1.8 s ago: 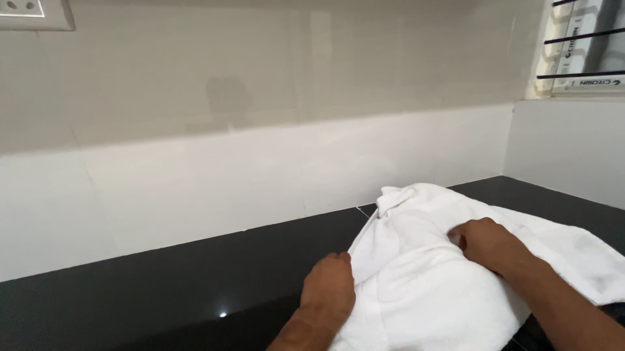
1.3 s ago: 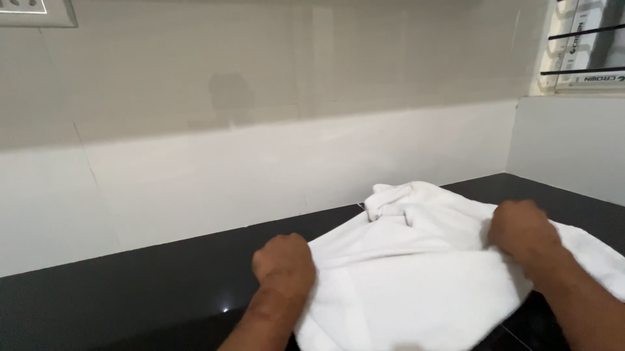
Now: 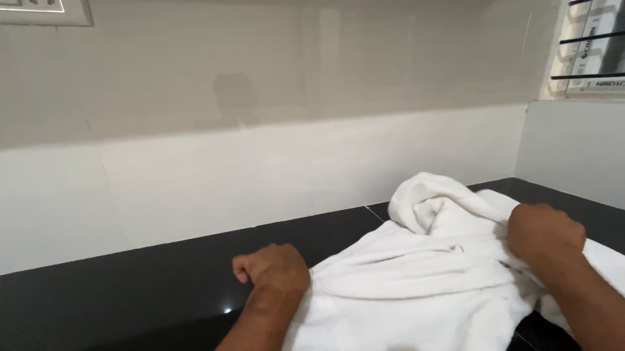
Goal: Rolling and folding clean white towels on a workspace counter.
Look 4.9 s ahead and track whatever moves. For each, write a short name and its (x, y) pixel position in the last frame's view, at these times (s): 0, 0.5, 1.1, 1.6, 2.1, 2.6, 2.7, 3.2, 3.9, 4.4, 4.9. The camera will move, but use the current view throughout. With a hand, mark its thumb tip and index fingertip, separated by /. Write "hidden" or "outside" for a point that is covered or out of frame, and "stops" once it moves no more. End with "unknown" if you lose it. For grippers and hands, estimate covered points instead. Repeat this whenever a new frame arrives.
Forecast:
white towel: (439, 268) (437, 272) (432, 268) (423, 274) (410, 275) (398, 268) (392, 267) (376, 277) (350, 277) stops
left hand: (290, 280)/(281, 285) (339, 272)/(323, 272) (256, 264)/(246, 260) (276, 260)/(272, 259) (257, 251)/(259, 242) (207, 252)/(199, 258) (187, 248)/(181, 253) (171, 242)/(147, 239) (207, 268)/(188, 252) (238, 249)/(220, 247) (240, 254)/(216, 245)
right hand: (512, 240)/(524, 237) (466, 245)/(462, 226) (479, 229)/(485, 220) (458, 230)/(451, 218) (435, 247)/(444, 238) (470, 213)/(481, 213) (473, 220)/(484, 223) (473, 228)/(481, 225) (420, 254)/(435, 249) (370, 208)/(376, 214) (404, 214)/(409, 212)

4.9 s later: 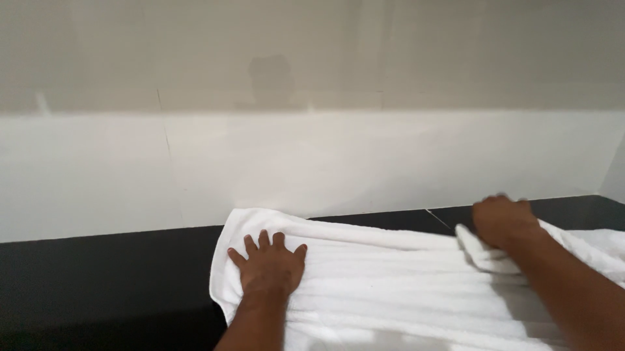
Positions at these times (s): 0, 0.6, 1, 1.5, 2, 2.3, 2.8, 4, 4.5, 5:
white towel: (415, 283) (406, 277) (402, 267) (413, 279) (406, 276) (391, 273) (382, 280) (366, 275) stops
left hand: (301, 249)/(275, 236) (304, 251)/(270, 239) (308, 260)/(271, 244) (285, 246)/(268, 255) (291, 254)/(265, 235) (253, 251)/(230, 234) (221, 255)/(203, 239) (218, 249)/(193, 237) (236, 236)/(224, 242) (228, 247)/(213, 234)
right hand: (478, 228)/(482, 226) (429, 231)/(427, 221) (439, 206)/(444, 194) (405, 243)/(400, 231) (404, 246)/(404, 232) (431, 224)/(435, 230) (446, 252)/(445, 234) (416, 233)/(421, 224) (406, 225)/(411, 221) (403, 225)/(410, 215)

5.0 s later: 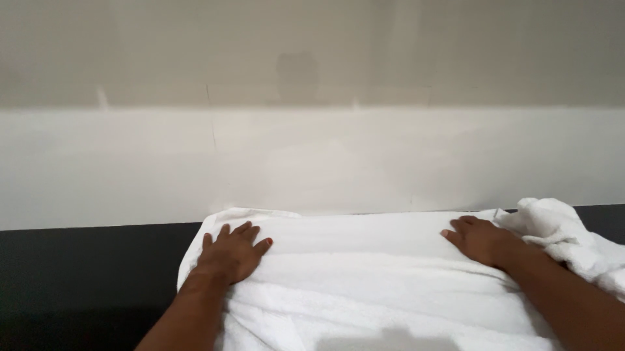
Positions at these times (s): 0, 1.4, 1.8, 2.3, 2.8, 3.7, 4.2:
white towel: (400, 278) (405, 288) (400, 288) (414, 291) (424, 303) (432, 312) (433, 307)
left hand: (270, 241)/(257, 228) (267, 259)/(243, 249) (246, 241)/(226, 256) (275, 284)/(242, 254) (299, 322)/(258, 306) (263, 312)/(246, 287) (319, 350)/(281, 297)
right hand: (446, 231)/(454, 221) (408, 268)/(426, 248) (407, 258)/(433, 245) (436, 273)/(445, 254) (453, 282)/(457, 270) (534, 324)/(537, 314) outside

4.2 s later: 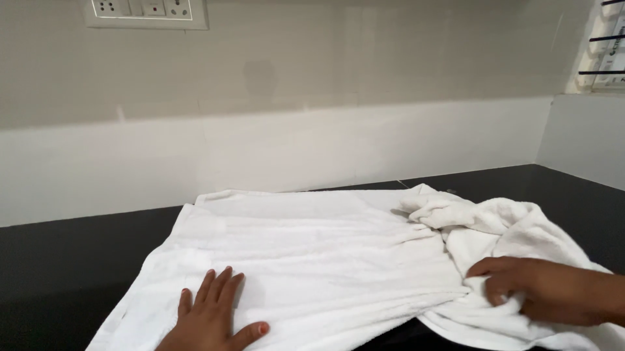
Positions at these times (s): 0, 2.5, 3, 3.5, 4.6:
white towel: (361, 268) (369, 267) (362, 258) (354, 257) (342, 261)
left hand: (267, 319)/(233, 281) (212, 332)/(212, 315) unknown
right hand: (523, 317)/(496, 309) (574, 262)/(564, 252) (448, 251)/(444, 234) (442, 249)/(441, 230) (458, 243)/(464, 229)

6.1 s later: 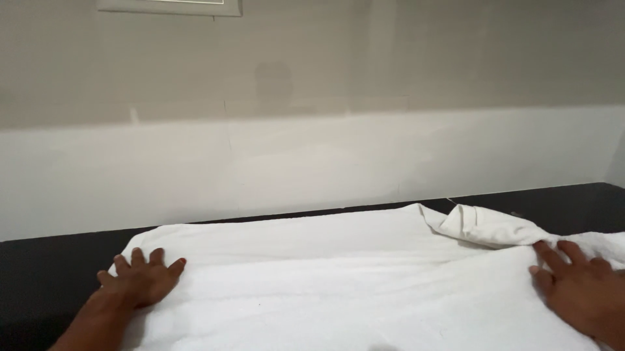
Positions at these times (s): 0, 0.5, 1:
white towel: (361, 283) (347, 276) (344, 269)
right hand: (528, 270)/(540, 253) (432, 247)/(441, 254) (477, 237)/(478, 219)

